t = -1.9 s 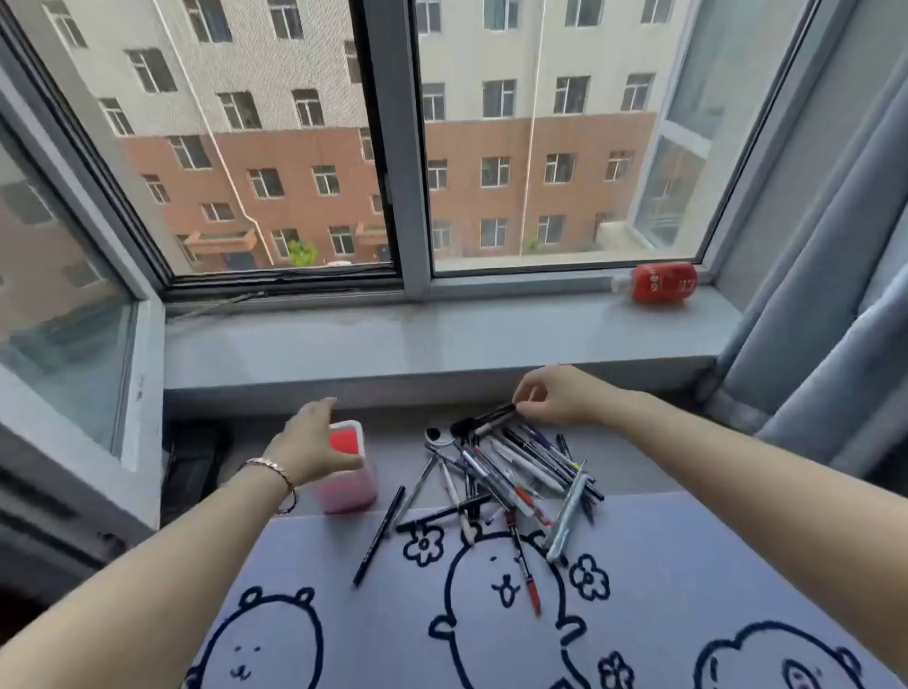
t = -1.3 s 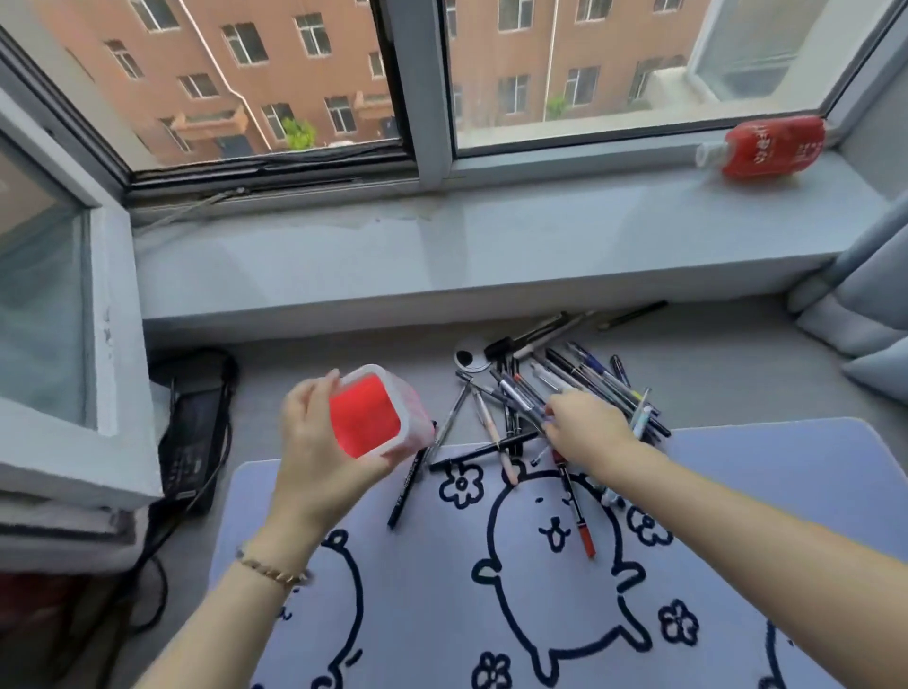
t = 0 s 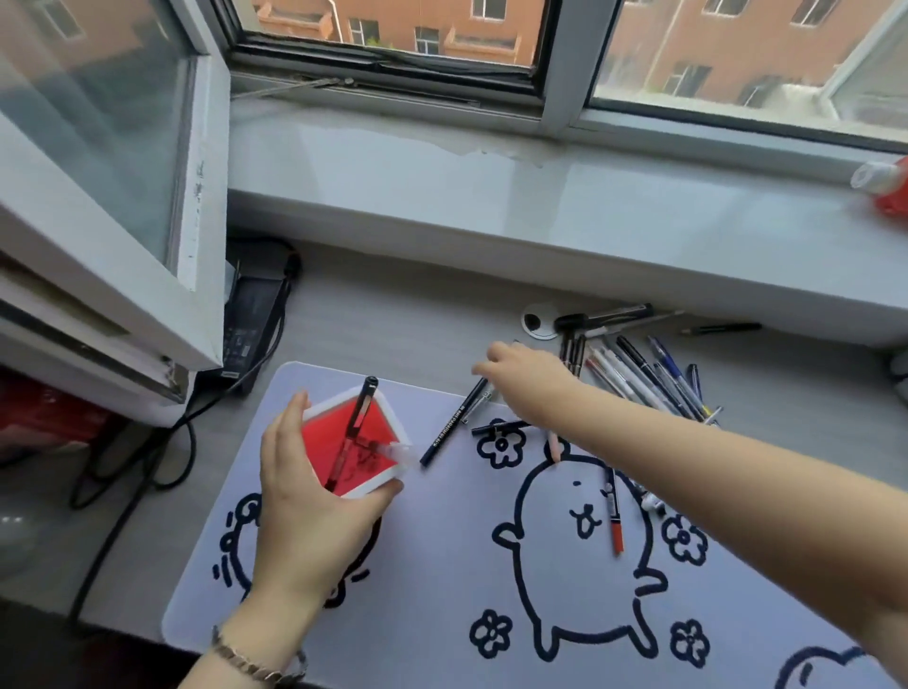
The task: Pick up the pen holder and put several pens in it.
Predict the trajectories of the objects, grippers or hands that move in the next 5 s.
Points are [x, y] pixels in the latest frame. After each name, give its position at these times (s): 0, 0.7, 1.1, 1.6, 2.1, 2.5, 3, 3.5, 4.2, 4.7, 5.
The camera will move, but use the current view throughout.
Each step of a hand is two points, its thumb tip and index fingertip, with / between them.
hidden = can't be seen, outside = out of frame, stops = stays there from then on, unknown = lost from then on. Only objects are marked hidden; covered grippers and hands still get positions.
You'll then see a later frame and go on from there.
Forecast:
white pen holder with red interior: [353, 443] [395, 441] [499, 448] [523, 475] [565, 501] [494, 468] [486, 472] [524, 482] [537, 505] [579, 529] [611, 486]
slim black pen: [454, 420] [466, 369] [522, 445] [522, 445] [522, 445] [522, 445] [522, 445] [522, 445] hidden hidden hidden
slim clear pen: [481, 399] [511, 351] [634, 442] [731, 513] [624, 492] [636, 512] stops
marker with red caps: [613, 509] [613, 509] [613, 509] [613, 509] [613, 509] [616, 488] [590, 489] [738, 582] [673, 486] stops
grey pen with clear cap: hidden hidden hidden hidden hidden hidden [664, 438] [709, 460] [801, 405] [666, 560] [709, 531]
left hand: [408, 471]/[309, 383] [440, 468]/[358, 375] [544, 502]/[472, 376] [563, 530]/[503, 400] [619, 563]/[549, 419] [538, 514]/[468, 398] [532, 521]/[457, 404] [560, 533]/[502, 408] [579, 563]/[515, 427] [611, 600]/[583, 454] [642, 556]/[610, 413]
right hand: [518, 375]/[478, 363] [515, 347]/[507, 337] [610, 451]/[594, 450] [701, 492]/[682, 460] [608, 521]/[653, 558] [621, 452]/[627, 443] [607, 449]/[607, 445] [708, 469]/[693, 433] [738, 472]/[708, 464] [649, 508]/[664, 483] [674, 538]/[695, 426]

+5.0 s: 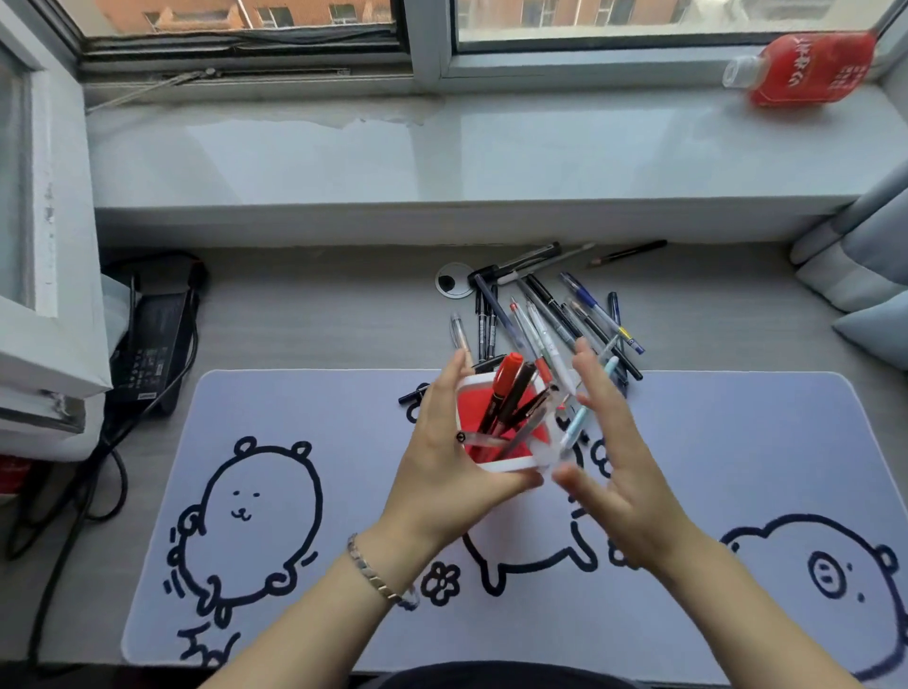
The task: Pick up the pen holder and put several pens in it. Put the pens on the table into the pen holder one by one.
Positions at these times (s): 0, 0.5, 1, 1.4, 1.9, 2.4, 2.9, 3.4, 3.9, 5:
white pen holder with red interior: [502, 420] [539, 432] [530, 438] [520, 443] [508, 448] [507, 460] [527, 443] [611, 353] [582, 392] [547, 459]
black pen with clip: [433, 388] [486, 359] [452, 345] [447, 333] [416, 343] [466, 437] [508, 433] [508, 433] [508, 433] hidden
pale pink pen: [461, 342] [461, 342] [461, 342] [468, 357] [410, 302] [530, 316] [682, 335] stops
pair of thin black markers: [485, 325] [485, 325] [485, 325] [485, 325] [485, 325] [485, 325] [485, 325] [505, 317] [459, 271] [535, 430]
left hand: [542, 479]/[482, 351] [470, 356]/[447, 312] [450, 361]/[452, 364] [476, 354]/[448, 347] [431, 316]/[429, 296] [492, 412]/[484, 335] [512, 359]/[531, 314] [513, 326]/[495, 310] [473, 273]/[475, 257] [532, 409]/[552, 369]
right hand: [537, 454]/[561, 346] [551, 469]/[554, 385] [540, 471]/[543, 381] [530, 479]/[538, 381] [514, 484]/[523, 388] [520, 487]/[521, 406] [520, 492]/[542, 399] [606, 397]/[629, 322] [577, 438]/[596, 354] [530, 497]/[546, 409]

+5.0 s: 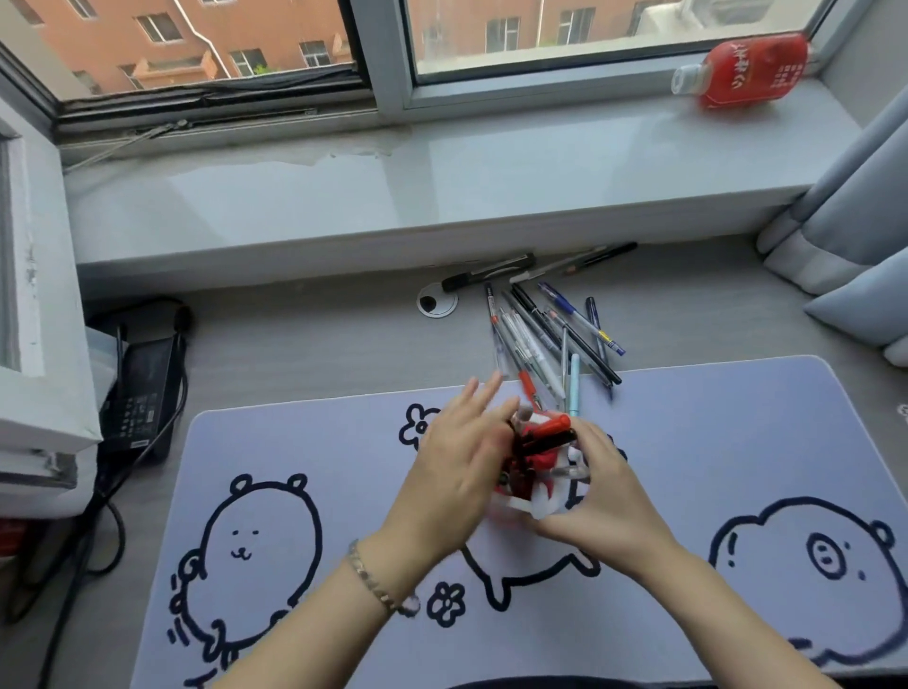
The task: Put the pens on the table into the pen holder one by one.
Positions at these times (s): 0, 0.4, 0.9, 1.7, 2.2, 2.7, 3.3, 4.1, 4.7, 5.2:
white pen holder with red interior: [533, 469] [648, 400] [629, 409] [473, 481] [473, 481] [473, 481] [472, 485] [474, 470] [477, 469] [470, 475]
pair of thin black markers: [514, 443] [632, 375] [632, 375] hidden hidden hidden hidden hidden hidden hidden
white pen with pink top: [525, 345] [522, 343] [492, 349] [400, 354] [515, 411] [491, 455] hidden hidden hidden hidden
clear pen with red grip: [515, 362] [522, 377] [492, 380] [390, 399] [453, 422] [377, 429] [573, 433] [494, 447] stops
light blue pen: [575, 386] [575, 386] [575, 386] [575, 386] [575, 386] [575, 386] [575, 386] [583, 388] [596, 419] [510, 422]
left hand: [511, 423]/[530, 381] [550, 345]/[502, 332] [504, 348]/[498, 350] [414, 362]/[408, 346] [478, 427]/[486, 402] [374, 386]/[383, 379] [508, 530]/[466, 394] [501, 491]/[482, 401] [498, 516]/[471, 404] [503, 513]/[473, 407]
right hand: [522, 509]/[529, 419] [649, 435]/[671, 361] [626, 445]/[643, 368] [473, 488]/[507, 365] [483, 428]/[476, 398] [487, 431]/[475, 406] [565, 427]/[565, 441] [557, 410]/[602, 405] [630, 425]/[595, 418] [491, 405]/[494, 410]

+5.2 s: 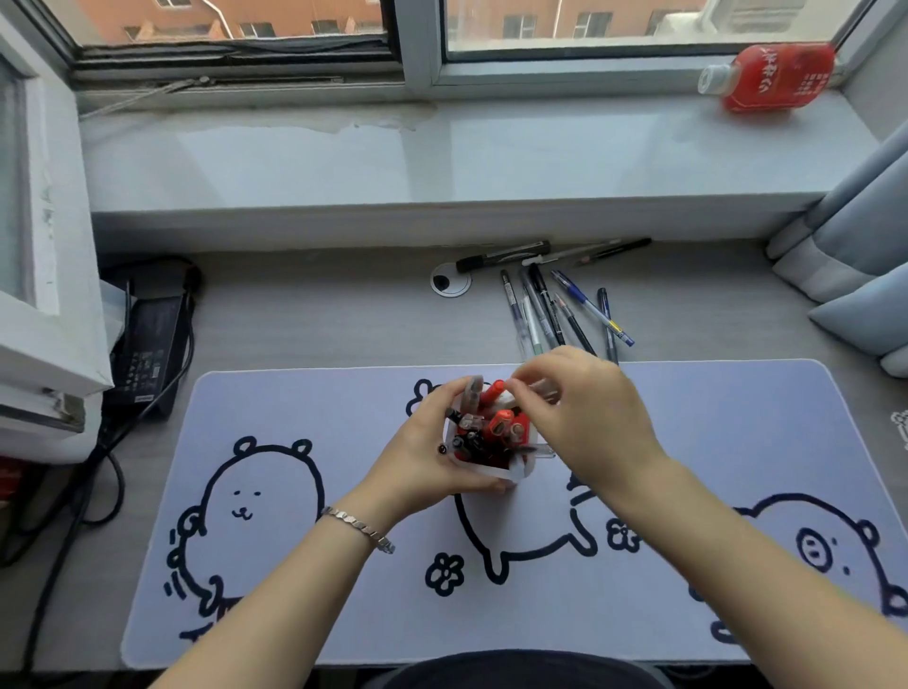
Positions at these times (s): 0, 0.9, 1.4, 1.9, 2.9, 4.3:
white pen holder with red interior: [485, 443] [436, 324] [448, 361] [471, 387] [475, 404] [465, 409]
thick pen with black cap: [502, 256] [479, 253] [543, 237] [588, 332] [469, 376] hidden
white pen with pale green grip: [532, 325] [532, 325] [532, 325] [532, 325] [532, 325] [463, 361]
left hand: [513, 484]/[488, 380] [476, 370]/[429, 296] [484, 413]/[442, 329] [521, 400]/[502, 333] [461, 349]/[472, 326] [449, 348]/[472, 329]
right hand: [510, 377]/[511, 383] [494, 259]/[480, 239] [553, 261]/[572, 209] [592, 338]/[620, 295] [474, 354]/[467, 359] [470, 388]/[473, 380]

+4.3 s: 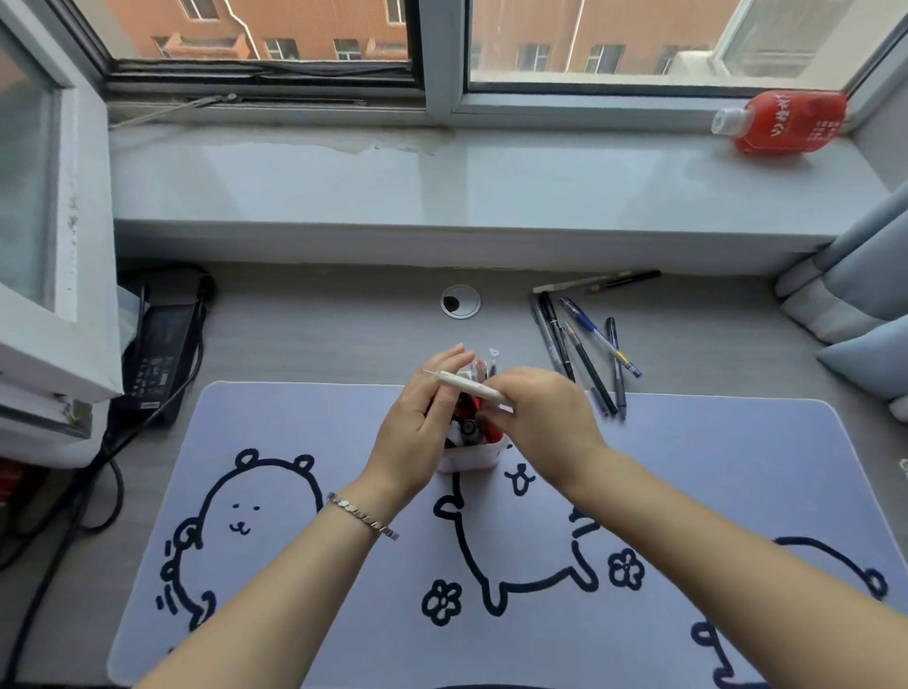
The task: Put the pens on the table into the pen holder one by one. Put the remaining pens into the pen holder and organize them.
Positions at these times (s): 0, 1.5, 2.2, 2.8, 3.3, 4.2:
grey and black pen pair: [550, 332] [552, 335] [619, 324] [502, 397] hidden hidden
left hand: [459, 373]/[483, 357] [491, 385]/[502, 367] [482, 387]/[492, 377] [479, 390]/[502, 376] [469, 390]/[480, 341] [504, 417]/[489, 357]
right hand: [478, 414]/[481, 407] [573, 352]/[571, 342] [579, 332]/[582, 334] [484, 390]/[496, 348] [480, 411]/[477, 372] [567, 342]/[567, 349]

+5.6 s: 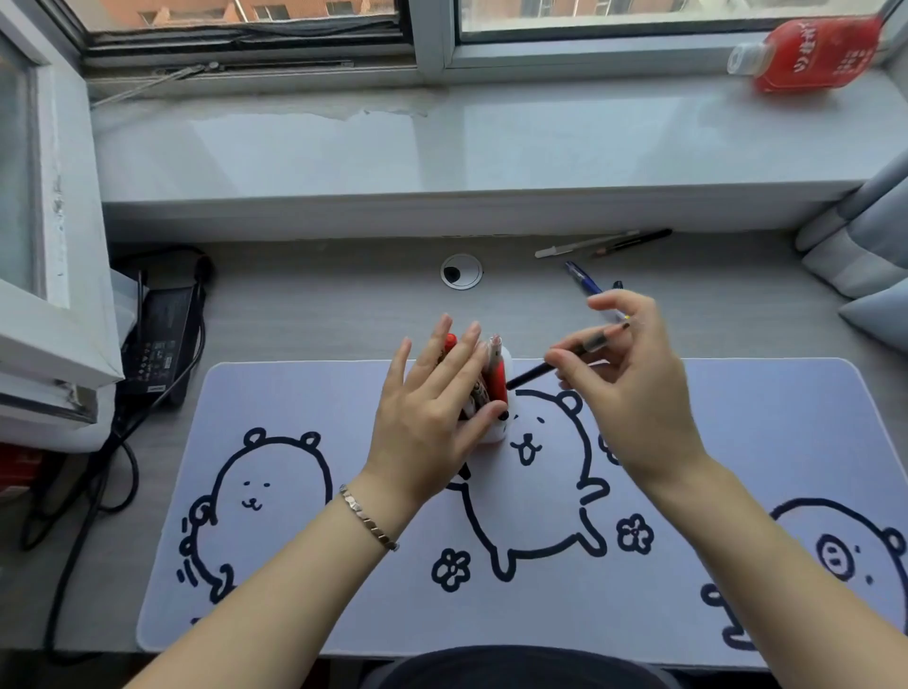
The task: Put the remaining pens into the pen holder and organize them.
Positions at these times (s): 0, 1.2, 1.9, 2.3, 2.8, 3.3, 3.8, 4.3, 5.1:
white pen holder with red interior: [491, 405] [498, 392] [472, 394] [468, 402] [480, 406] [487, 407] [501, 409] [501, 417] [500, 403]
dark navy pen: hidden [619, 353] [511, 370] [492, 386] hidden hidden hidden hidden hidden
clear pen with blue cap: [590, 287] [600, 284] [527, 325] [482, 333] [485, 356] [552, 299] [632, 358] [581, 376] [522, 398]
left hand: [501, 396]/[481, 338] [495, 364]/[502, 337] [495, 422]/[439, 319] [488, 419]/[442, 321] [510, 391]/[464, 323] [511, 396]/[478, 317] [530, 371]/[507, 340] [522, 366]/[522, 345] [509, 367]/[509, 323]
right hand: [547, 350]/[584, 308] [618, 300]/[627, 294] [517, 360]/[506, 355] [489, 360]/[476, 343] [491, 367]/[478, 347] [539, 319]/[535, 349] [621, 353]/[623, 345] [583, 363]/[578, 367] [531, 388]/[515, 370]

